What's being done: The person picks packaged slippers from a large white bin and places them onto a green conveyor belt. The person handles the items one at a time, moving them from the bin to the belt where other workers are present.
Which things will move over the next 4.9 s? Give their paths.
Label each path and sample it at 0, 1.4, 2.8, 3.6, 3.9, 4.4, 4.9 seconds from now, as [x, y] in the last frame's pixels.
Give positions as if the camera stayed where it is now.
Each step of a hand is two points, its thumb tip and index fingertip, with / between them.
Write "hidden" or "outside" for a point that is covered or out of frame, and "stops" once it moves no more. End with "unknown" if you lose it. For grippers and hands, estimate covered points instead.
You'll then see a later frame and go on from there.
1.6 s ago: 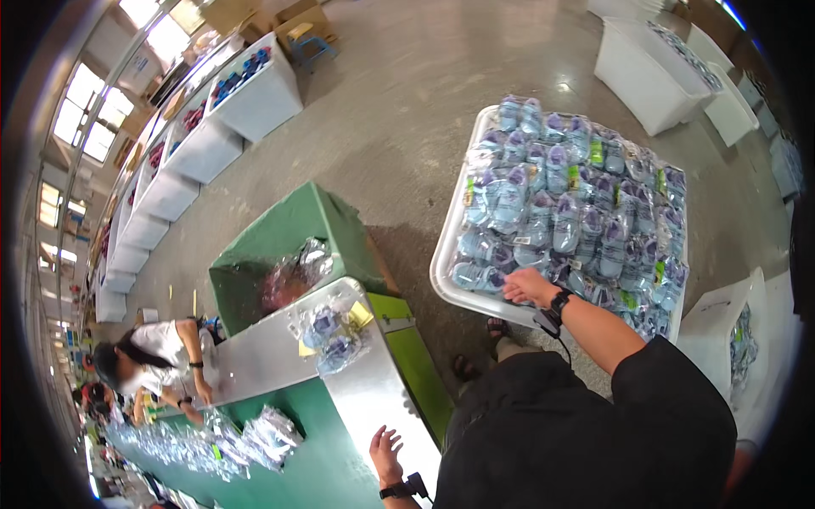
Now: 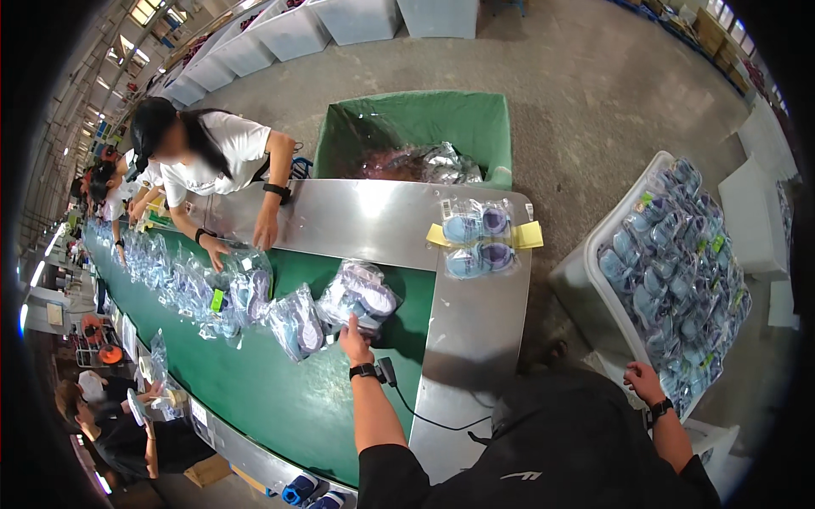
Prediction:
bagged pair of light blue shoes: [358, 296] [585, 329] [624, 257] stops
bagged pair of light blue shoes: [295, 323] [295, 323] [295, 323] [347, 328] [367, 327] [426, 343] [523, 331]
left hand: [357, 316]/[355, 319] [545, 340]/[534, 314] [388, 352]/[381, 348] [340, 344]/[332, 346] [378, 353]/[352, 352] [413, 357]/[389, 357] [488, 363]/[469, 319]
right hand: [628, 373]/[628, 368] [596, 326]/[577, 309] [628, 324]/[626, 318] [627, 360]/[628, 354] [622, 354]/[621, 352] [619, 346]/[617, 342] [619, 339]/[613, 326]

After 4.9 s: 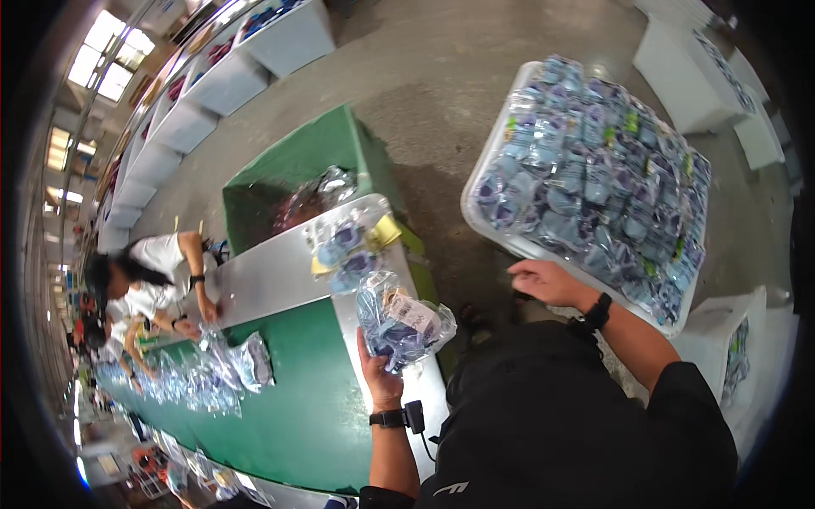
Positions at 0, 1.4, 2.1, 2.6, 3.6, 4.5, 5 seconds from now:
bagged pair of light blue shoes: [401, 322] [555, 223] stops
bagged pair of light blue shoes: [253, 361] [253, 361] [253, 361] [260, 362] [317, 358] [589, 284] [603, 241]
left hand: [385, 360]/[362, 326] [400, 362]/[394, 353] [280, 411]/[275, 413] [301, 351]/[279, 355] [326, 367]/[326, 367] [492, 324]/[482, 307] [423, 346]/[417, 335]
right hand: [519, 287]/[513, 275] [573, 266]/[579, 255] [588, 296]/[591, 286] [575, 289]/[575, 281] [552, 289]/[551, 274] [598, 278]/[588, 271] [607, 264]/[613, 252]

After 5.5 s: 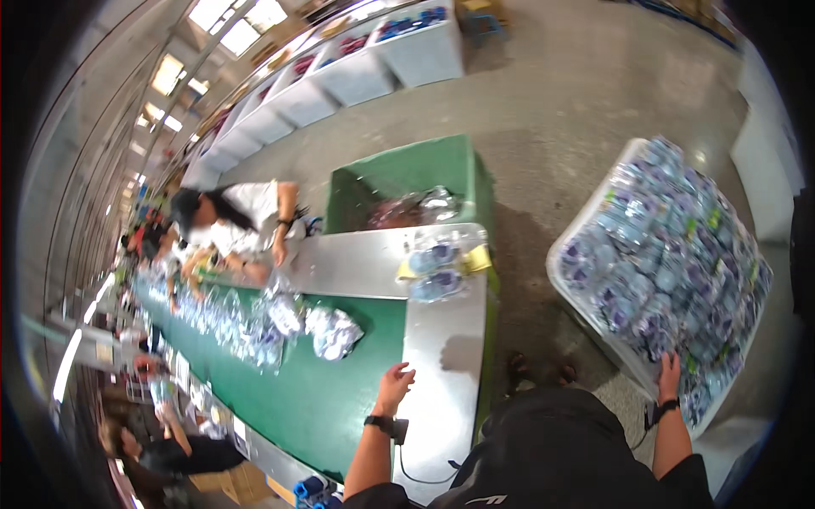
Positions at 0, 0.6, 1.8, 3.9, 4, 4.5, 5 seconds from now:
bagged pair of light blue shoes with green tag: [334, 332] [341, 330] [381, 360] [683, 368] stops
bagged pair of light blue shoes: [285, 309] [285, 309] [285, 309] [285, 309] [285, 309] [285, 309] [366, 332]
left hand: [414, 372]/[408, 365] [347, 346]/[328, 338] [373, 374]/[375, 366] [495, 393]/[488, 381] [479, 391]/[472, 380] [398, 374]/[389, 369] [346, 346]/[337, 346]
right hand: [665, 355]/[670, 349] [652, 379]/[666, 369] [611, 360]/[613, 349] [688, 394]/[692, 391] [694, 388]/[697, 383] [667, 356]/[670, 346] [631, 374]/[638, 361]

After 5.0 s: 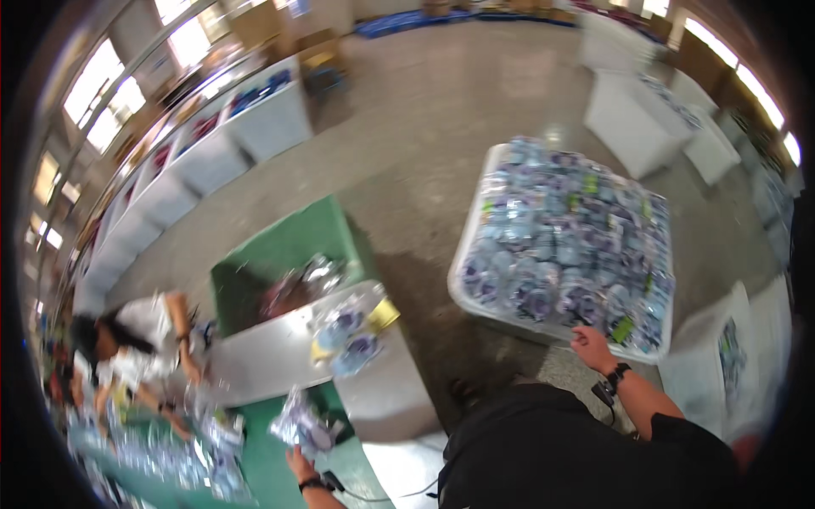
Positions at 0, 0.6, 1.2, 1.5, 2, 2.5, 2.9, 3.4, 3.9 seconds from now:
bagged pair of light blue shoes: [303, 422] [321, 419] [359, 432] [361, 424] [391, 402] [543, 354] [657, 339] [654, 328] [654, 328]
left hand: [295, 444]/[286, 447] [314, 433]/[314, 437] [357, 459]/[344, 462] [369, 442]/[344, 452] [387, 431]/[366, 415] [518, 378]/[499, 348] [562, 376]/[553, 365] [513, 407]/[501, 399] [495, 438]/[482, 432]
right hand: [576, 344]/[576, 331] [568, 372]/[568, 363] [558, 360]/[557, 351] [555, 363]/[553, 353] [552, 362]/[549, 352] [558, 369]/[551, 336] [658, 342]/[655, 328] [664, 340]/[668, 333] [657, 339]/[661, 330]

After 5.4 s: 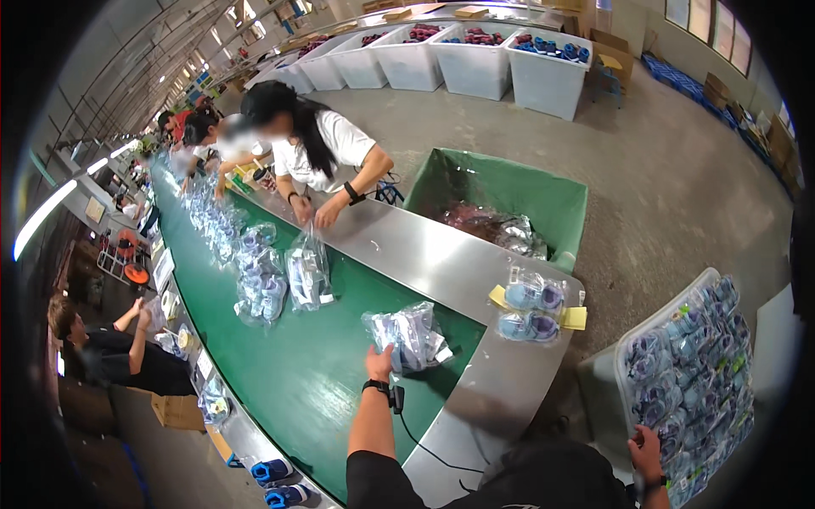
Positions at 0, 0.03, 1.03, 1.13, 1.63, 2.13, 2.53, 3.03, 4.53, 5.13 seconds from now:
bagged pair of light blue shoes with green tag: [406, 338] [408, 338] [459, 370] [480, 377] [579, 409] [706, 419] [740, 431] [740, 434] [733, 435] [753, 421]
left hand: [391, 346]/[375, 346] [393, 345]/[378, 347] [458, 394]/[448, 372] [476, 396]/[478, 374] [661, 409]/[659, 388] [644, 398]/[642, 387] [606, 426]/[602, 414] [606, 436]/[597, 426] [591, 447]/[579, 439] [573, 451]/[562, 442]
right hand: [631, 444]/[638, 429] [630, 445]/[637, 429] [623, 429]/[627, 414] [631, 427]/[634, 412] [683, 420]/[668, 418] [734, 439]/[728, 440] [740, 451]/[735, 450] [737, 455]/[732, 454] [728, 442]/[718, 453] [745, 439]/[744, 439]

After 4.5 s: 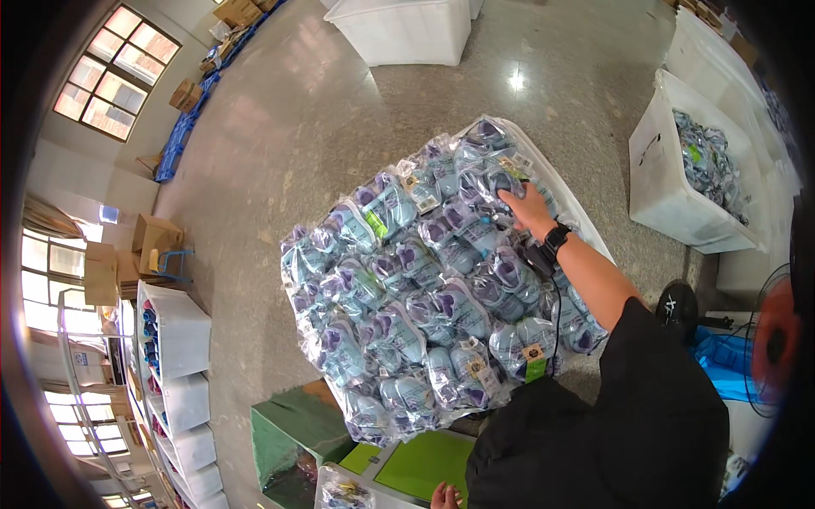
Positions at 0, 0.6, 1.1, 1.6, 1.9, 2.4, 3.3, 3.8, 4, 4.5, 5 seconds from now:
bagged pair of light blue shoes with green tag: [494, 172] [475, 133] [467, 152] stops
bagged pair of light blue shoes: outside outside outside outside outside outside outside outside outside outside [319, 358]
left hand: [449, 488]/[447, 482] [453, 495]/[450, 491] [456, 489]/[453, 485] [446, 487]/[442, 484] outside outside outside outside outside [379, 495]/[359, 493] [401, 488]/[379, 485]
right hand: [503, 194]/[522, 188] [504, 139]/[507, 130] [519, 168]/[530, 153] [496, 276]/[491, 273] [436, 384]/[430, 378] [421, 423]/[414, 417] [396, 484]/[390, 475] outside outside [380, 506]/[340, 506] [382, 310]/[354, 294]

